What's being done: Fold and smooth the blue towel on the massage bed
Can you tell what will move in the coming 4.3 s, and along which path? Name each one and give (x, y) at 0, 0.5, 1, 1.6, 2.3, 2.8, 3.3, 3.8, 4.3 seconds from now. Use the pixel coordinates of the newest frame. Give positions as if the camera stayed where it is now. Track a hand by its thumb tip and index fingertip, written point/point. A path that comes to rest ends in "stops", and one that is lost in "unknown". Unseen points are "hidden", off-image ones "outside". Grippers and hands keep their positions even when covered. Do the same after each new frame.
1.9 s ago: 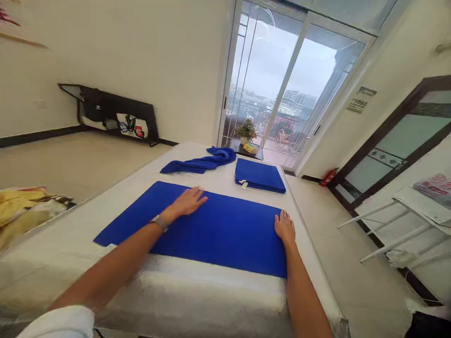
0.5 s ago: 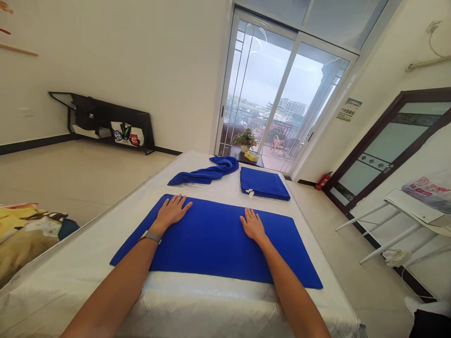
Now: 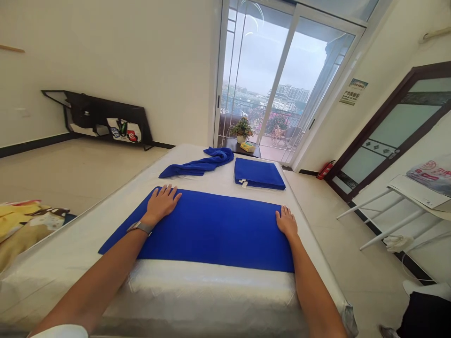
left hand: (181, 196)/(178, 188) (230, 205)/(229, 197) (173, 196)/(168, 187) (173, 196)/(169, 188) (174, 195)/(171, 185) (220, 224)/(219, 209) (157, 215)/(151, 202) (155, 217)/(154, 203) (163, 214)/(160, 203)
right hand: (278, 212)/(284, 207) (279, 212)/(284, 207) (279, 212)/(285, 207) (222, 206)/(228, 198) (278, 213)/(284, 207) unknown

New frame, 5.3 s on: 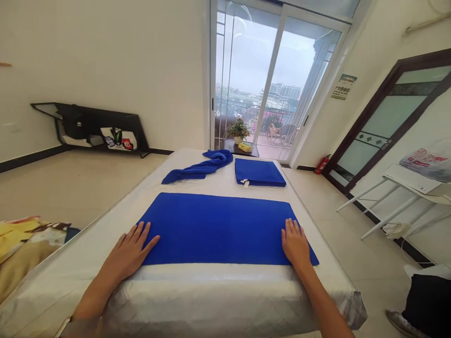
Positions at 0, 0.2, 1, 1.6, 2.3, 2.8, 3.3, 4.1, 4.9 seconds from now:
right hand: (280, 230)/(284, 219) (229, 241)/(234, 225) (286, 243)/(292, 232) (285, 243)/(292, 232) (266, 232)/(271, 222) (242, 225)/(249, 215) (286, 227)/(293, 219) (284, 225)/(290, 218) (270, 207)/(275, 201)

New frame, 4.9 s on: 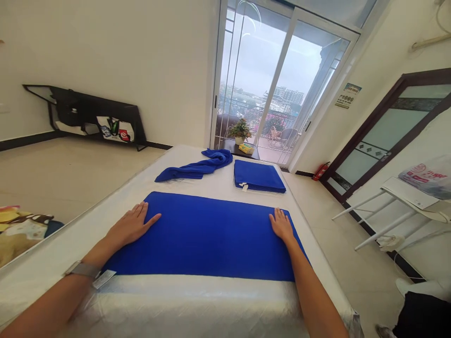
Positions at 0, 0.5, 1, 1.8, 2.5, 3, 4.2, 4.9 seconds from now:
left hand: (155, 217)/(147, 205) (232, 212)/(228, 202) (172, 199)/(168, 190) unknown
right hand: (268, 215)/(274, 209) (276, 216)/(282, 210) (276, 216)/(282, 210) (230, 211)/(235, 203) (280, 215)/(285, 210) stops

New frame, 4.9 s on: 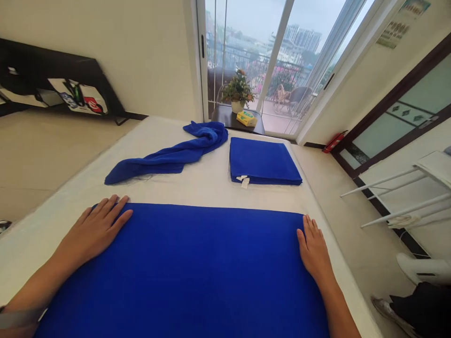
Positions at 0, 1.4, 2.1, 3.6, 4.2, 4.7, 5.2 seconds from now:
left hand: (124, 216)/(127, 199) (145, 218)/(148, 200) (221, 232)/(223, 211) (136, 216)/(134, 198) (133, 216)/(134, 198) (136, 210)/(136, 195) (217, 237)/(214, 211)
right hand: (299, 231)/(303, 215) (298, 233)/(300, 219) (217, 230)/(221, 210) (249, 232)/(251, 213) (283, 224)/(288, 212) (290, 224)/(297, 212) (292, 225)/(298, 213)

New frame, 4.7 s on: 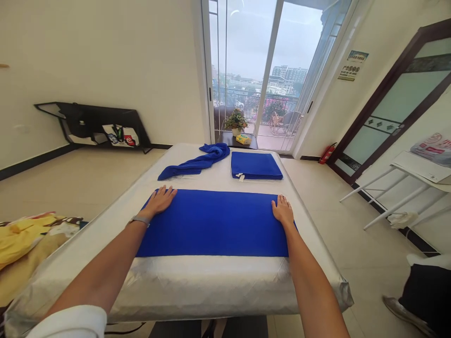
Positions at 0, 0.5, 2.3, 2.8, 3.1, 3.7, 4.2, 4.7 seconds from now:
left hand: (176, 193)/(174, 187) (224, 206)/(221, 195) (169, 195)/(164, 187) (219, 204)/(214, 195) (171, 204)/(163, 196) (170, 204)/(162, 196) (161, 203)/(155, 193) (222, 223)/(220, 208)
right hand: (273, 201)/(279, 196) (274, 202)/(280, 196) (272, 201)/(278, 196) (273, 201)/(278, 195) (273, 201)/(279, 195) (211, 214)/(219, 203) (271, 214)/(280, 208) (274, 215)/(282, 209)

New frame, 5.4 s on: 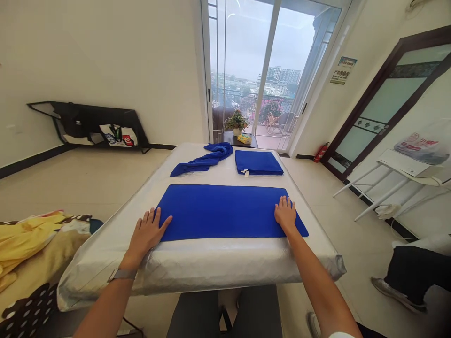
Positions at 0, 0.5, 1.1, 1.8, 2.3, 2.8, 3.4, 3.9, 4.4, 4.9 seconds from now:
right hand: (278, 205)/(283, 198) (231, 216)/(237, 206) (281, 217)/(287, 209) (282, 217)/(287, 209) (265, 216)/(268, 207) (247, 216)/(252, 207) (284, 216)/(290, 209) (284, 216)/(291, 210) (285, 216)/(291, 210) (240, 213)/(245, 204)

